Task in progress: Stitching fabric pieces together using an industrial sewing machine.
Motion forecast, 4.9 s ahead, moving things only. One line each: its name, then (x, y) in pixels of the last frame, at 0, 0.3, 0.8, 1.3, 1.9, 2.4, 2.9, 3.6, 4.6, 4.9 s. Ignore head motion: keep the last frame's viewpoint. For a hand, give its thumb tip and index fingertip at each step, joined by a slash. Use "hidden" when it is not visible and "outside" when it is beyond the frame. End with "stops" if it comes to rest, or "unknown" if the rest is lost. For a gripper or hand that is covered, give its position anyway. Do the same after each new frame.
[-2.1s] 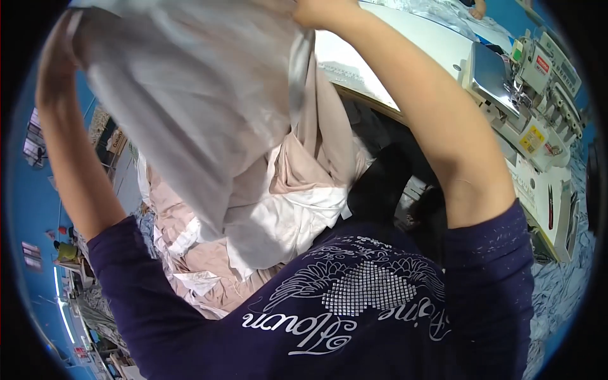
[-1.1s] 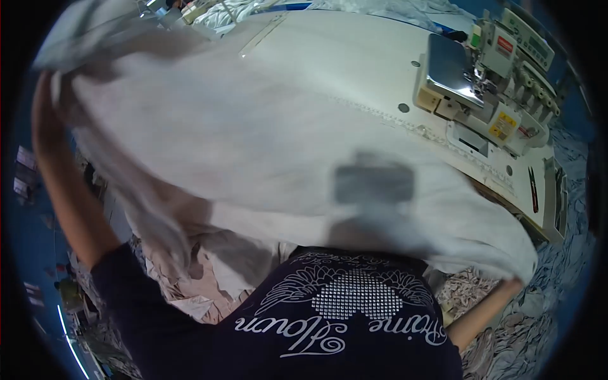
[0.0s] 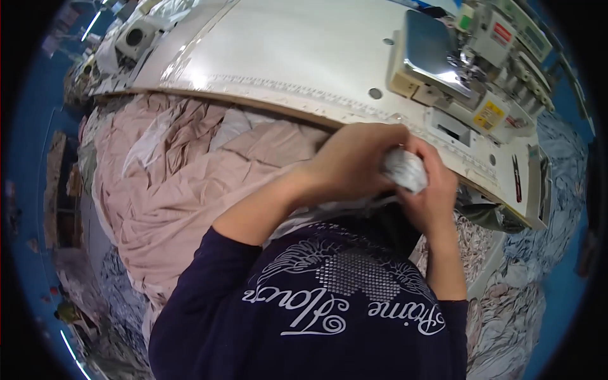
large white and pink fabric cover: (233, 180) (243, 180) (250, 175) (330, 94) (365, 91) (368, 107) (372, 101) (377, 91) (365, 105) (367, 104)
left hand: (388, 174)/(401, 147) (319, 163)/(322, 145) (94, 106)/(88, 90) outside (449, 66)/(444, 68) (449, 83)/(446, 80) (444, 82)/(452, 79) (451, 104)/(474, 83) (427, 93)/(448, 97) (430, 93)/(445, 95)
right hand: (400, 171)/(413, 141) (550, 158)/(548, 146) (442, 242)/(456, 230) (460, 107)/(464, 87) (479, 116)/(488, 115) (465, 101)/(466, 104) (466, 94)/(466, 100) (472, 150)/(474, 130) (448, 126)/(442, 130) (448, 125)/(442, 130)

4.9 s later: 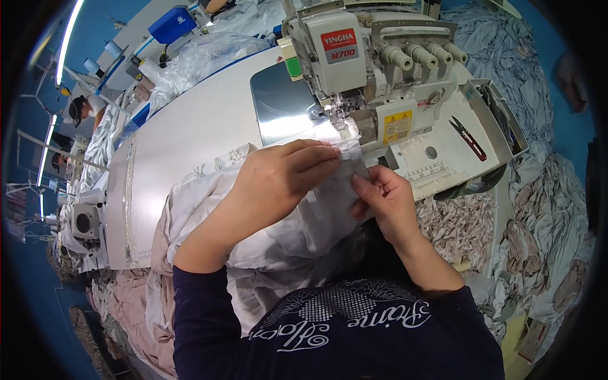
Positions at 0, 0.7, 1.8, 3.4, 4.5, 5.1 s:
large white and pink fabric cover: (266, 237) (270, 222) (268, 223) (264, 207) (233, 170) (262, 183)
left hand: (314, 178)/(330, 164) (281, 120)/(301, 105) (180, 249)/(162, 248) (151, 145)/(149, 144) (84, 14)/(79, 19) (231, 207)/(224, 192)
right hand: (356, 180)/(355, 183) (346, 167)/(351, 174) (347, 163)/(349, 169) (347, 166)/(351, 174) unknown

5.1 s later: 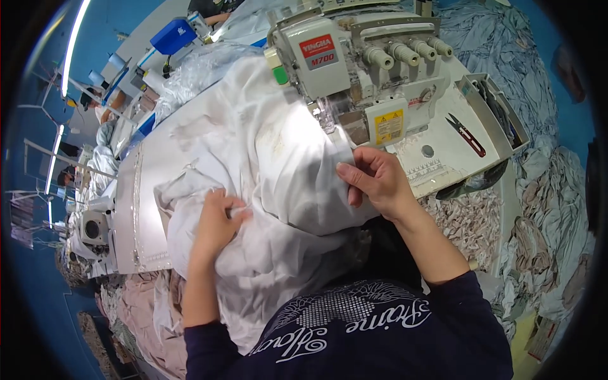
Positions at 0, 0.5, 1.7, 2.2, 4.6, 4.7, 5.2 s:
large white and pink fabric cover: (261, 185) (241, 194) (212, 179) (247, 185) (244, 170) (235, 183) (241, 192)
left hand: (233, 209)/(226, 195) (114, 113)/(114, 115) (80, 46)/(65, 53) (236, 222)/(236, 216) (118, 68)/(123, 65) (149, 137)/(148, 116) (215, 225)/(215, 211)
right hand: (339, 168)/(346, 176) (342, 167)/(349, 175) (336, 171)/(347, 179) (343, 166)/(350, 173) (352, 160)/(359, 167) (343, 164)/(350, 171) (346, 163)/(356, 173)

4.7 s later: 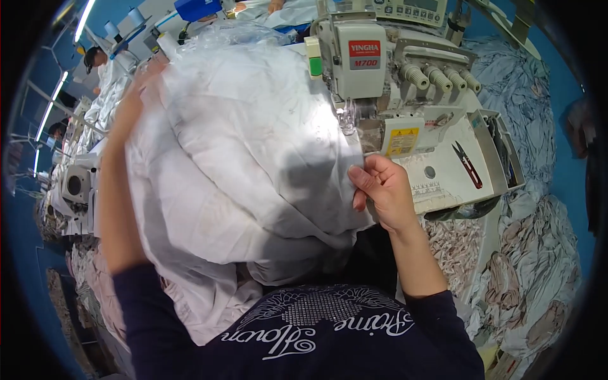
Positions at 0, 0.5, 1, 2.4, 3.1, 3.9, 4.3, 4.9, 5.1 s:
large white and pink fabric cover: (237, 166) (242, 177) (243, 176) (245, 169) (252, 167) (249, 180) (245, 179) stops
left hand: (152, 100)/(156, 78) (206, 207)/(209, 192) (180, 143)/(186, 126) (158, 26)/(160, 13) (172, 48)/(171, 38) (178, 55)/(178, 46) (188, 74)/(187, 65) (225, 147)/(221, 146) (203, 130)/(199, 131)
right hand: (352, 169)/(356, 176) (356, 169)/(362, 180) (355, 170)/(358, 178) (351, 171)/(352, 175) (348, 185)/(357, 176) (353, 189)/(358, 177) (358, 181)/(352, 176) stops

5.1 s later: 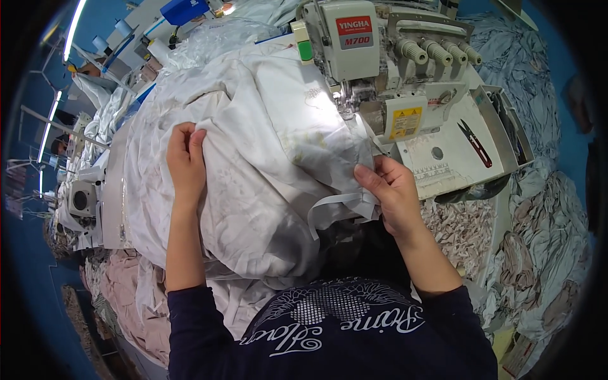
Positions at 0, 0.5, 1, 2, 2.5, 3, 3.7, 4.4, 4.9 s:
large white and pink fabric cover: (242, 176) (241, 166) (223, 169) (229, 167) (225, 164) (217, 160) (206, 178) (210, 174) (221, 171)
left hand: (201, 130)/(198, 131) (242, 126)/(241, 105) (350, 169)/(359, 156) (327, 184)/(344, 158) (316, 167)/(338, 139) (313, 139)/(324, 121) (291, 145)/(293, 133) (304, 166)/(321, 144) (326, 155)/(333, 134)
right hand: (358, 169)/(353, 170) (361, 153)/(354, 152) (370, 198)/(385, 185) (363, 160)/(363, 172) (357, 156)/(365, 140) (335, 172)/(345, 159) (346, 227)/(351, 197) (346, 213)/(347, 199) (364, 182)/(359, 188)

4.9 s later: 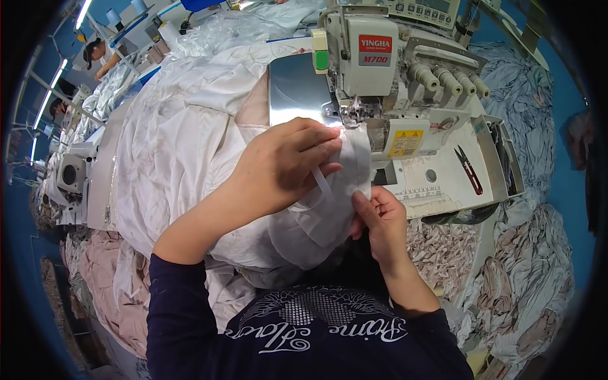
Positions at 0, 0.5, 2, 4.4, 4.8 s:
large white and pink fabric cover: (219, 166) (233, 175) (225, 203) (256, 348) (265, 199)
left hand: (325, 164)/(336, 145) (316, 125)/(322, 112) (269, 287)/(268, 277) outside (175, 167)/(170, 149)
right hand: (358, 195)/(352, 201) (355, 183)/(353, 188) (299, 255)/(300, 238) (371, 312)/(376, 274) (411, 290)/(407, 285)

